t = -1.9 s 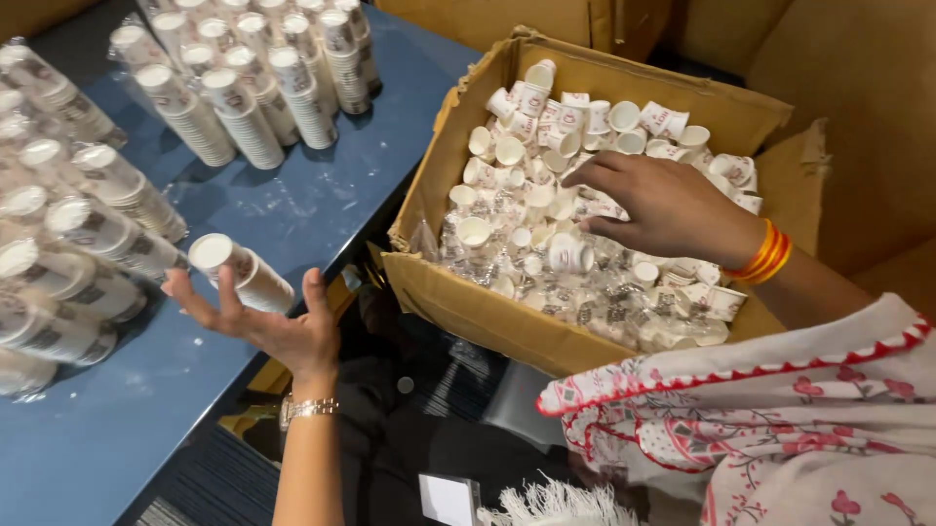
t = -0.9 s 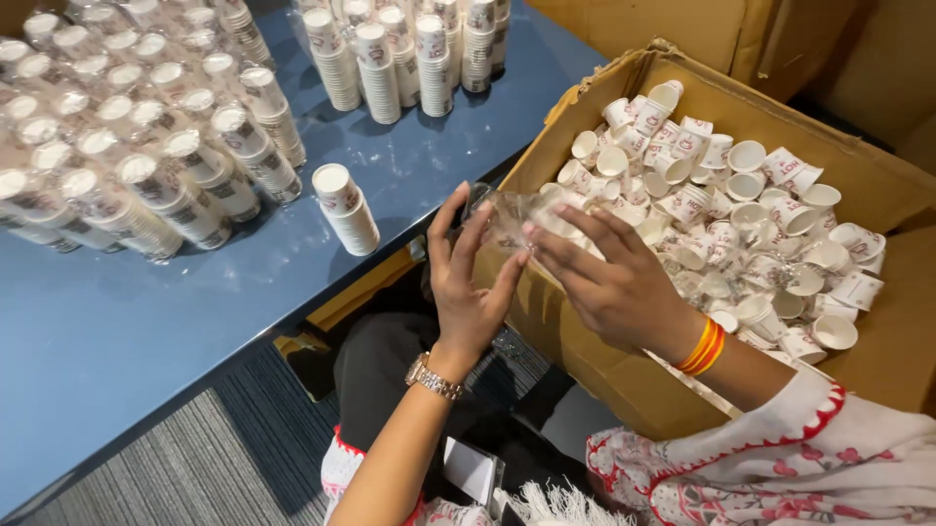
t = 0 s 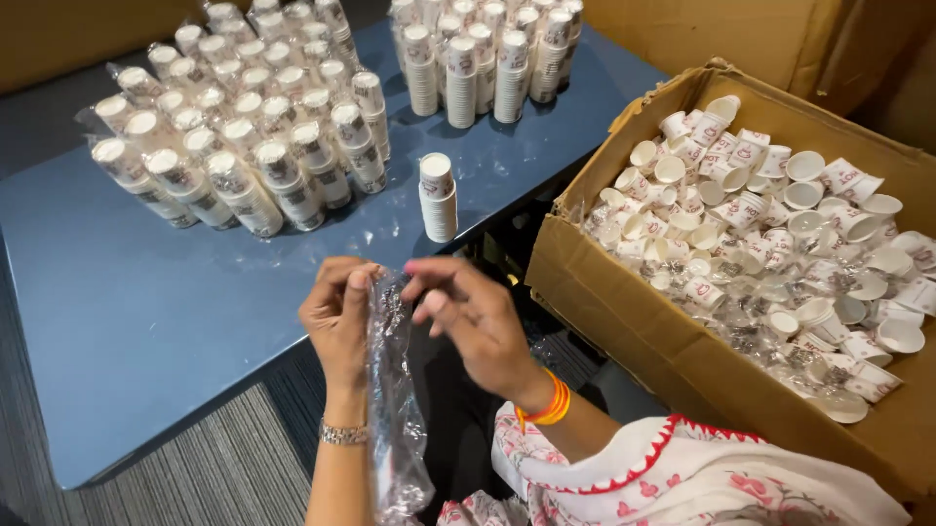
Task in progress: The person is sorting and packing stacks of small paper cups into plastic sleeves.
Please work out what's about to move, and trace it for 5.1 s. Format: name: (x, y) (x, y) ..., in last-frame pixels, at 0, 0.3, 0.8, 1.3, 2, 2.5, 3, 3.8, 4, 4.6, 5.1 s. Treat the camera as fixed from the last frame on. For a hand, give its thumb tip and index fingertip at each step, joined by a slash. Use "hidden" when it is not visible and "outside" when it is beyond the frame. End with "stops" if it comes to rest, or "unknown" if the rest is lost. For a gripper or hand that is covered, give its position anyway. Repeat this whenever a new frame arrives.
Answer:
stack of white paper cups: (437, 197) (437, 197) (437, 197) (437, 197) (427, 211) (501, 295) (489, 345) (562, 320) (574, 322) (572, 312) (542, 306)
clear plastic sleeve: (392, 387) (479, 289) (420, 269) (458, 106) (424, 195) (521, 294) (514, 343) (584, 312) (595, 315) (589, 302) (552, 299)
left hand: (363, 273)/(375, 273) (415, 230)/(419, 227) (420, 188)/(413, 192) (393, 167)/(397, 178) (407, 239)/(403, 235) (433, 242)/(441, 251) (496, 296)/(493, 305) (548, 307)/(548, 296) (550, 292)/(544, 286) (546, 296)/(544, 281) (500, 256)/(496, 244)
right hand: (420, 312)/(398, 279) (428, 288)/(424, 233) (437, 251)/(430, 223) (454, 177)/(455, 169) (454, 241)/(449, 226) (468, 273)/(465, 249) (526, 347)/(512, 347) (551, 272)/(551, 267) (558, 265)/(561, 260) (561, 272)/(570, 265) (512, 265)/(515, 248)

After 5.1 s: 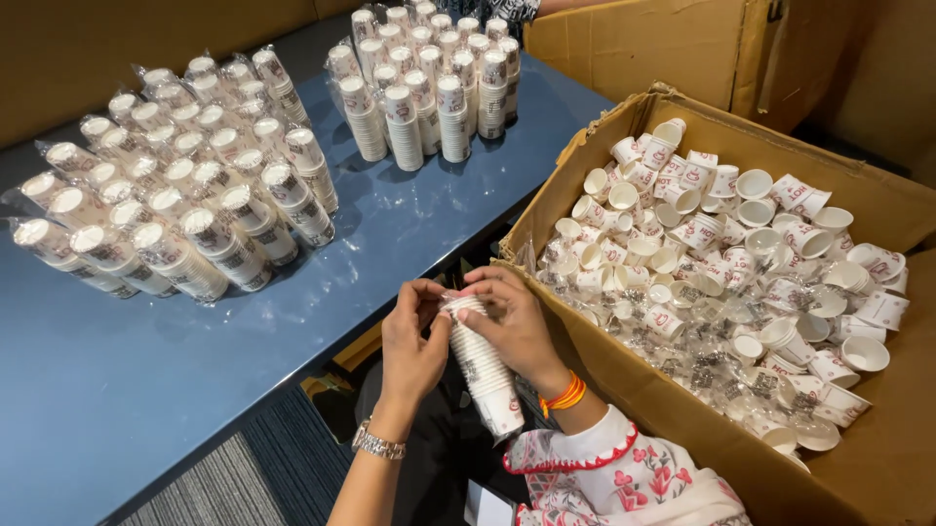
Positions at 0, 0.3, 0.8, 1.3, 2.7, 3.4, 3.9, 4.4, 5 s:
stack of white paper cups: (483, 365) (466, 367) (324, 265) (289, 231) (306, 212) stops
clear plastic sleeve: (483, 365) (466, 366) (318, 262) (284, 228) (306, 212) stops
stack of white paper cups: hidden hidden hidden hidden hidden (575, 244) (590, 261) (588, 266) (582, 258)
left hand: (447, 307)/(443, 295) (437, 313)/(443, 313) (331, 310)/(308, 293) (352, 309)/(301, 289) (624, 300)/(614, 290) (604, 234)/(597, 240) (625, 265)/(589, 247) (617, 268)/(606, 258) (610, 259)/(596, 247)
right hand: (462, 314)/(464, 295) (448, 296)/(442, 281) (338, 303)/(354, 264) (306, 281)/(334, 246) (637, 332)/(624, 304) (640, 244)/(626, 236) (640, 265)/(631, 257) (625, 263)/(616, 253) (635, 258)/(625, 257)

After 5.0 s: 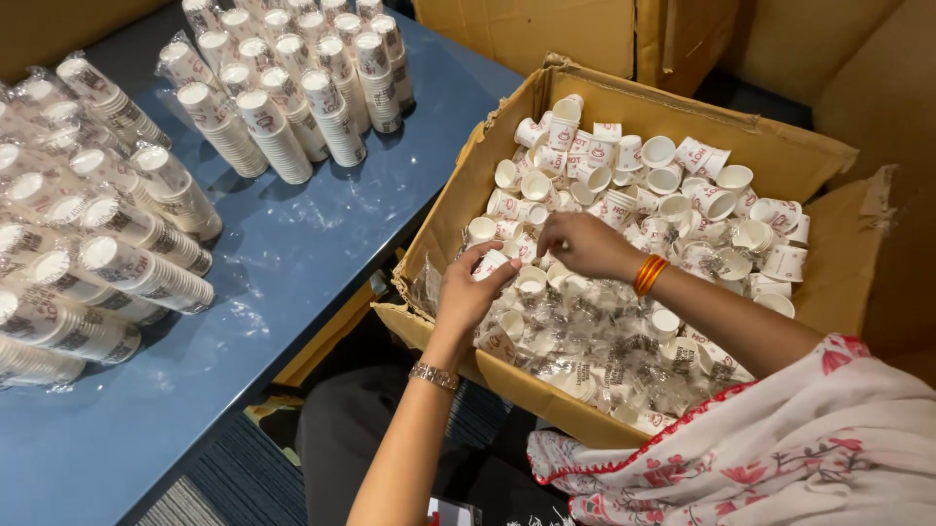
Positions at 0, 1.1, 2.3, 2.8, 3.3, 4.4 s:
stack of white paper cups: (491, 266) (514, 262) (521, 283) (528, 275) (525, 285) (527, 284)
white paper cup with red print: hidden hidden hidden (602, 287) (587, 305) (543, 263)
left hand: (519, 266)/(506, 250) (529, 265)/(523, 241) (547, 287)/(519, 266) (531, 270)/(518, 247) (544, 276)/(540, 259) (527, 265)/(528, 257)
right hand: (553, 251)/(542, 251) (556, 269)/(561, 276) (589, 284)/(559, 265) (593, 308)/(553, 286) (582, 326)/(546, 314) (553, 269)/(526, 251)

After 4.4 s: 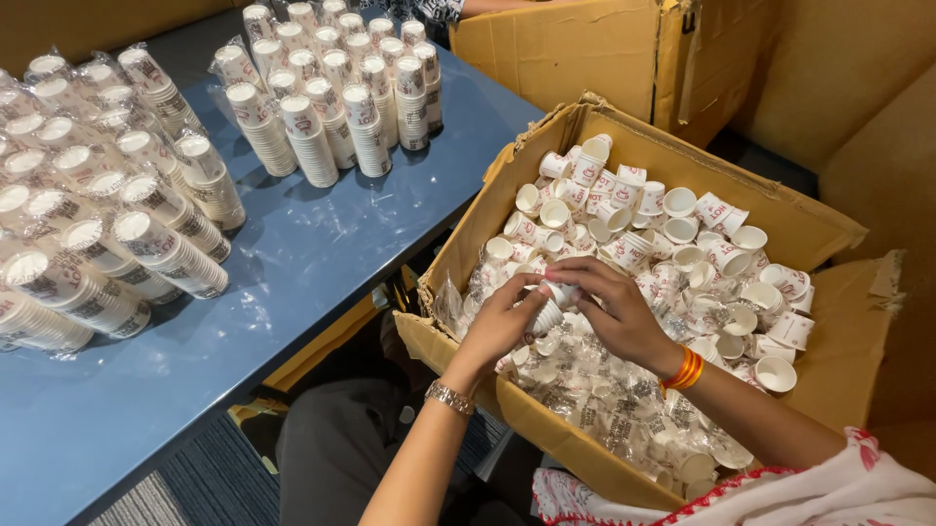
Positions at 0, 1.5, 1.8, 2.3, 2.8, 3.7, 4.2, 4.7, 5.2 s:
stack of white paper cups: (544, 310) (545, 313) (544, 311) (540, 306) (534, 301) (535, 300) (540, 311) (541, 318) (545, 330)
white paper cup with red print: hidden hidden hidden hidden hidden hidden (585, 337) (583, 279) (568, 316)
left hand: (547, 291)/(547, 284) (564, 299)/(557, 297) (561, 296)/(555, 298) (544, 280)/(539, 265) (541, 277)/(549, 277) (545, 281)/(547, 276) (560, 293)/(566, 270) (561, 296)/(563, 274) (564, 304)/(546, 267)
right hand: (572, 297)/(548, 277) (640, 272)/(633, 242) (619, 280)/(625, 273) (567, 305)/(568, 306) (608, 299)/(598, 287) (583, 298)/(579, 291) (611, 337)/(616, 338) (598, 290)/(577, 264) (568, 340)/(546, 299)

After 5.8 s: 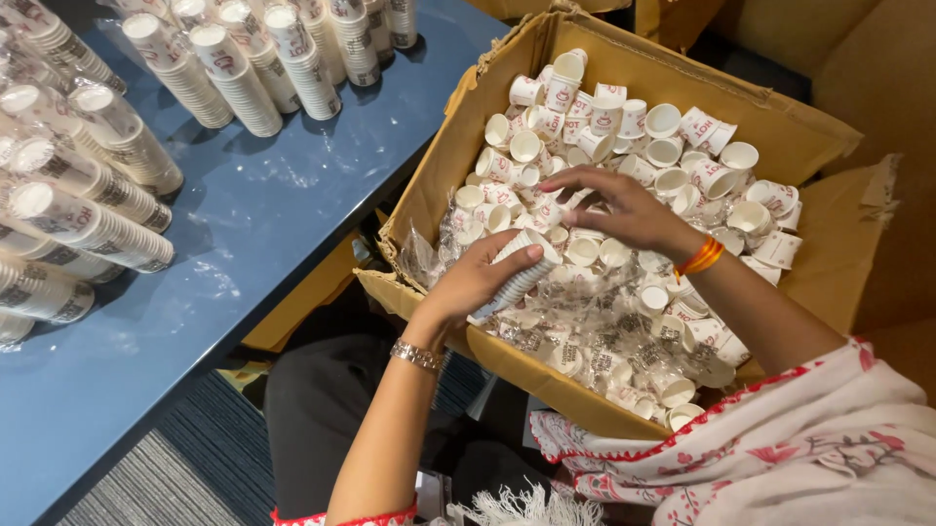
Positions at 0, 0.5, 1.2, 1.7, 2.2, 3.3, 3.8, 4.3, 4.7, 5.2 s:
stack of white paper cups: (515, 275) (511, 266) (510, 270) (529, 270) (530, 273) (522, 256) (529, 263) (538, 277) (527, 271) (452, 241)
white paper cup with red print: hidden hidden (620, 211) (577, 241) hidden hidden hidden hidden hidden hidden
white paper cup with red print: hidden hidden hidden hidden hidden (568, 180) (570, 225) hidden hidden hidden
white paper cup with red print: hidden hidden hidden hidden hidden hidden hidden hidden (630, 188) (493, 279)
left hand: (543, 251)/(548, 262) (532, 242)/(539, 242) (541, 250)/(536, 230) (548, 268)/(546, 226) (552, 279)/(558, 222) (540, 256)/(540, 203) (549, 255)/(546, 201) (582, 245)/(589, 257) (565, 238)/(571, 250) (385, 190)/(434, 169)
right hand: (562, 227)/(541, 189) (582, 259)/(570, 227) (601, 202)/(572, 194) (564, 243)/(550, 212) (547, 255)/(542, 223) (579, 192)/(580, 150) (583, 234)/(562, 202) (588, 262)/(566, 227) (634, 195)/(625, 170) (509, 303)/(507, 228)

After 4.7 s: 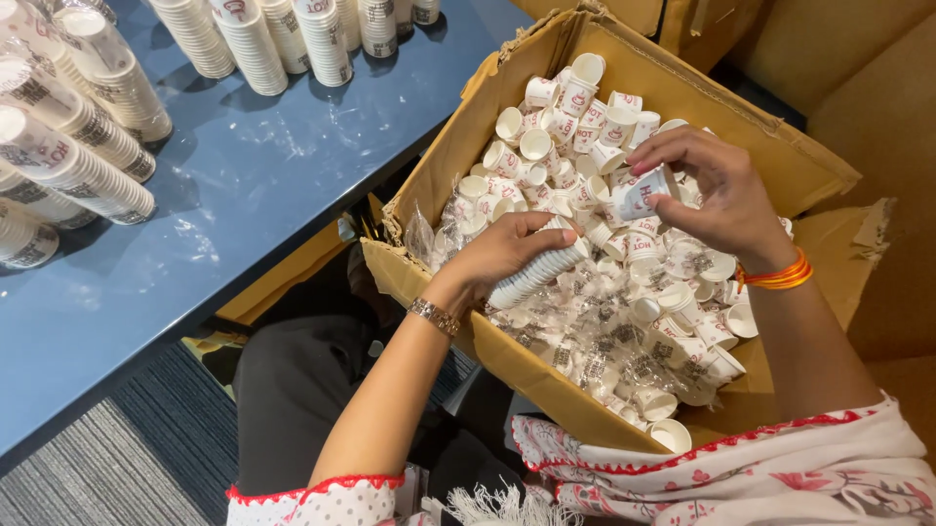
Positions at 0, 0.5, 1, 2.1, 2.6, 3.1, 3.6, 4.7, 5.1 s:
stack of white paper cups: (534, 266) (466, 226) (305, 211) (115, 236) (115, 236) (115, 236) (115, 236) (202, 223) (268, 370)
clear plastic sleeve: hidden hidden hidden hidden (474, 231) (280, 309) (164, 186) (204, 209) (285, 377)
white paper cup with red print: (645, 194) (500, 270) hidden hidden hidden hidden hidden hidden hidden
left hand: (574, 238)/(576, 251) (400, 168)/(451, 154) (320, 229)/(267, 181) (233, 268)/(160, 275) (355, 243)/(325, 215) (188, 239)/(187, 206) (14, 229)/(40, 248) (155, 246)/(149, 258) (173, 304)/(188, 313)
right hand: (648, 201)/(643, 176) (514, 295)/(519, 221) (353, 174)/(328, 151) (397, 187)/(384, 173) (496, 200)/(480, 197) (190, 240)/(146, 204) (126, 204)/(111, 184) (233, 230)/(211, 213) (252, 315)/(238, 305)

